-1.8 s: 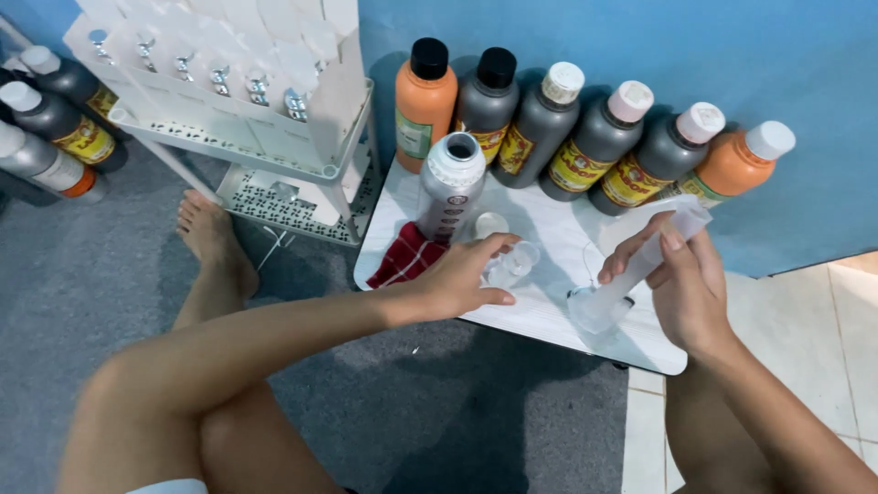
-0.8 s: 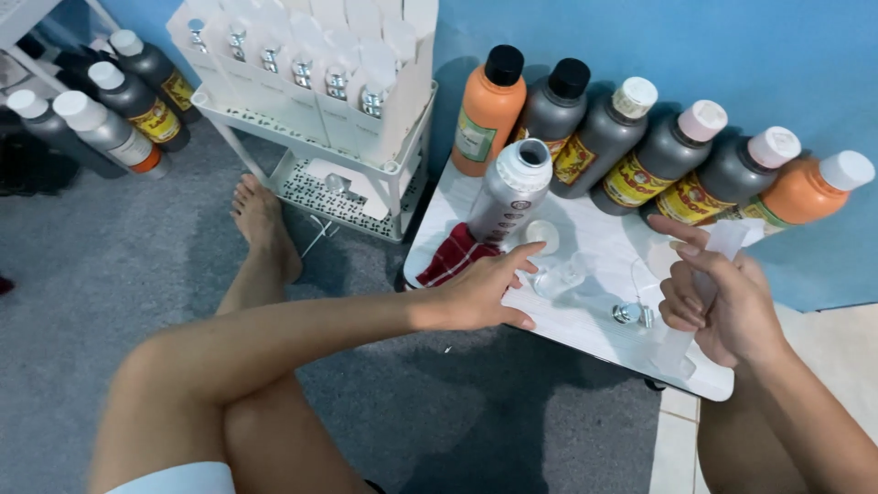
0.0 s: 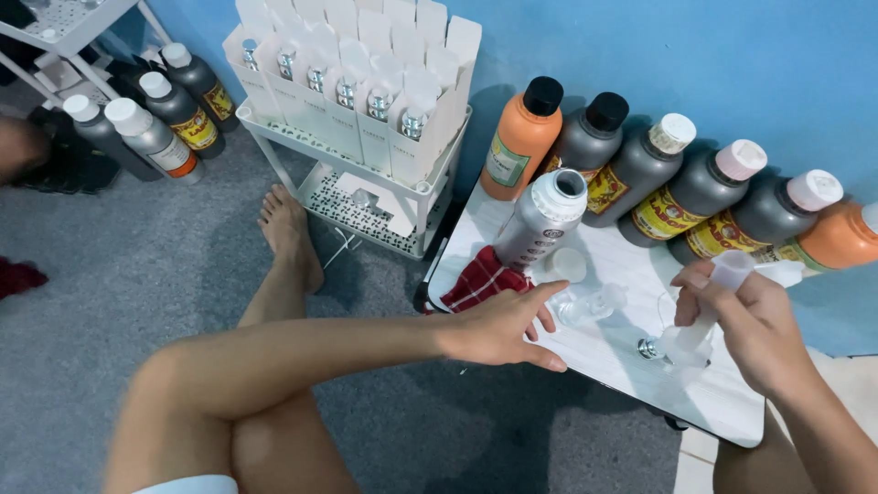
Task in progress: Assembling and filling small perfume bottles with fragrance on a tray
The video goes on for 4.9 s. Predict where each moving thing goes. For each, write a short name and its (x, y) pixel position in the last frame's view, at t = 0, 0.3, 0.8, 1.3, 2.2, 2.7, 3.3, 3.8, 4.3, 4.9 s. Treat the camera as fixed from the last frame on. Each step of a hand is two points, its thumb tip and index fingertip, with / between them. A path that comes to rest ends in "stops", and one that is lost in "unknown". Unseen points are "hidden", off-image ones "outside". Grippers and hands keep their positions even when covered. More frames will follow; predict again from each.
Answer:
translucent plastic graduated cylinder: (708, 306) (721, 316) (727, 352) (749, 354) (752, 339) (754, 336) (751, 329) (749, 352) (738, 327) (748, 333)
left hand: (558, 367)/(563, 283) (573, 360)/(572, 287) (556, 370)/(552, 308) (612, 343)/(597, 277) (609, 317)/(612, 284) (620, 323)/(616, 281) (615, 310)/(615, 291) stops
right hand: (699, 279)/(679, 285) (716, 297)/(698, 310) (733, 351)/(710, 357) (762, 342)/(722, 343) (743, 335)/(734, 328) (746, 334)/(745, 321) (745, 324)/(739, 311) (742, 323)/(737, 319) (761, 312)/(730, 304) (763, 314)/(734, 302)

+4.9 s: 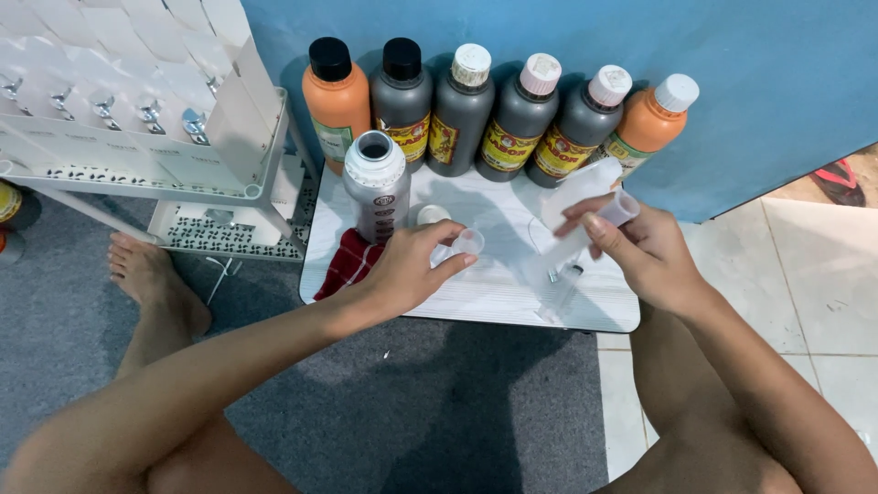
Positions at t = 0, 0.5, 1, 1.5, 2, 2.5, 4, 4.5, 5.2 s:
translucent plastic graduated cylinder: (580, 239) (571, 229) (577, 250) (572, 251) (572, 232) (581, 249) (573, 244) (568, 225) (565, 237)
right hand: (585, 217)/(565, 213) (581, 229)/(566, 214) (571, 226)/(568, 211) (573, 221)/(562, 218) (568, 222)/(560, 210) (570, 225)/(566, 211) (564, 230)/(575, 217) (567, 228)/(582, 221) (559, 223)/(574, 224)

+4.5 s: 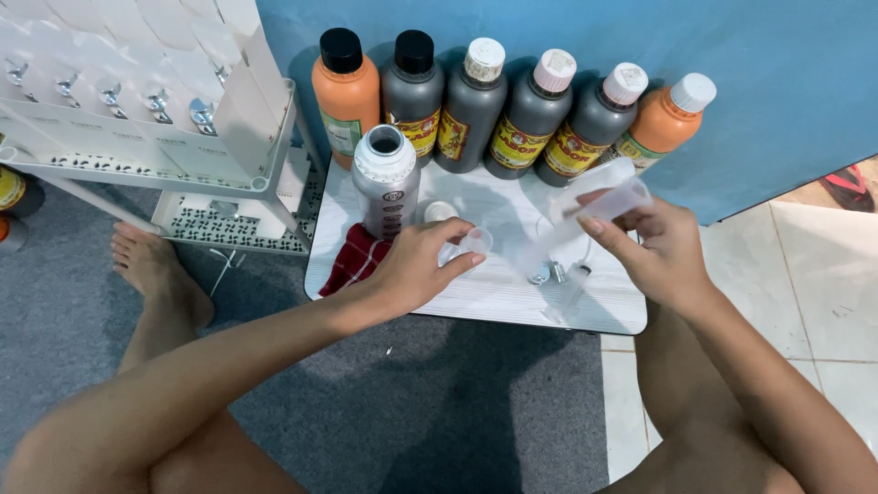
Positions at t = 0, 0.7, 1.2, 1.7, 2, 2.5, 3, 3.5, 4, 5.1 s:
translucent plastic graduated cylinder: (579, 225) (576, 237) (575, 247) (566, 238) (559, 251) (558, 258) (540, 239) (541, 239) (540, 259) (562, 247)
right hand: (578, 227)/(593, 221) (570, 223)/(585, 224) (576, 219)/(589, 226) (567, 227)/(572, 231) (544, 246)/(556, 234) (511, 254)/(519, 227) (531, 226)/(535, 218) (530, 235)/(534, 217) (537, 238)/(548, 222) (557, 218)/(579, 223)

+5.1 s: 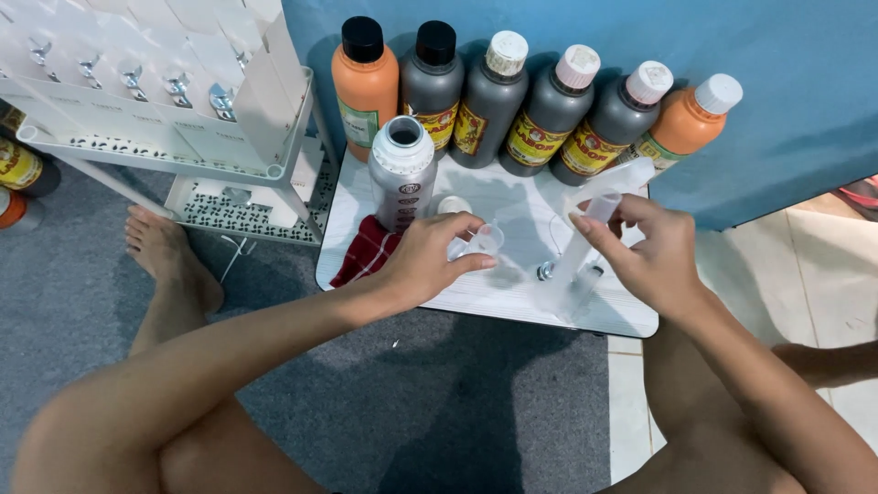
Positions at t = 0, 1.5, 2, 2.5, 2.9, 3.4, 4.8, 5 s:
translucent plastic graduated cylinder: (578, 247) (573, 222) (581, 258) (565, 236) (570, 243) (568, 247) (579, 256) (565, 234)
left hand: (491, 260)/(485, 230) (490, 257)/(483, 229) (487, 254)/(483, 227) (483, 252)/(486, 225) (489, 263)/(508, 203) (473, 282)/(512, 240) (483, 266)/(478, 229) (487, 268)/(480, 225)
right hand: (575, 218)/(597, 223) (578, 224)/(582, 215) (573, 226)/(584, 225) (573, 224)/(578, 219) (574, 228)/(587, 223) (584, 235)/(590, 216) (587, 234)/(594, 224) (584, 234)/(588, 219)

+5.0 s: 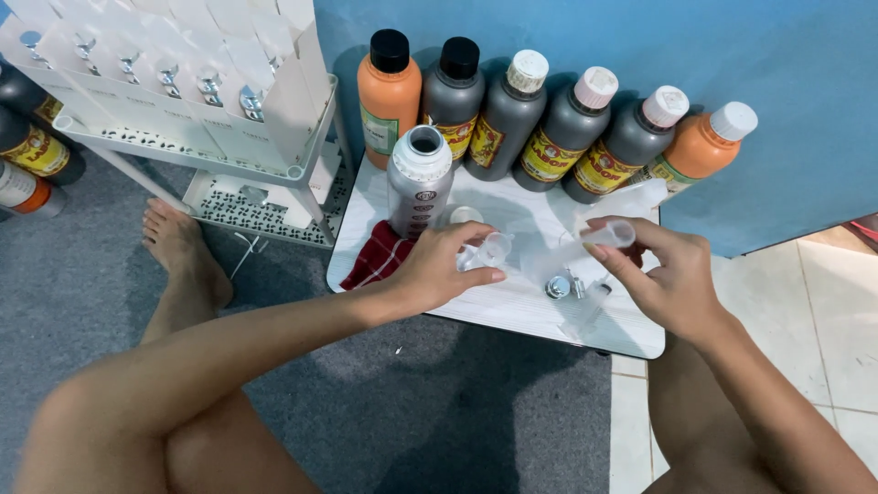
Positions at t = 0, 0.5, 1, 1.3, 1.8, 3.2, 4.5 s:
translucent plastic graduated cylinder: (576, 248) (576, 249) (583, 250) (612, 275) (642, 232) (593, 246) (595, 254)
left hand: (497, 277)/(492, 235) (501, 261)/(495, 239) stops
right hand: (595, 250)/(600, 235) (584, 250)/(588, 229) (591, 249)/(595, 233) (613, 245)/(624, 251) (655, 192)/(668, 187) (594, 242)/(596, 227) (608, 241)/(624, 245)

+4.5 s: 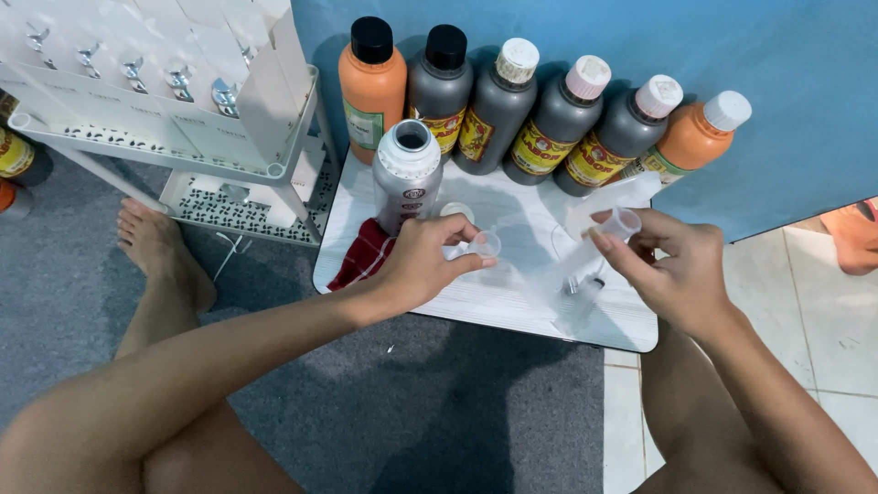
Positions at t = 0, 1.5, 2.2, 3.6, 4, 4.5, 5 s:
translucent plastic graduated cylinder: (587, 252) (620, 273) (602, 234) (570, 265) (567, 260) stops
right hand: (601, 240)/(617, 243) (622, 232)/(624, 223) (613, 240)/(614, 218) (529, 258)/(526, 229) (521, 251)/(520, 231) stops

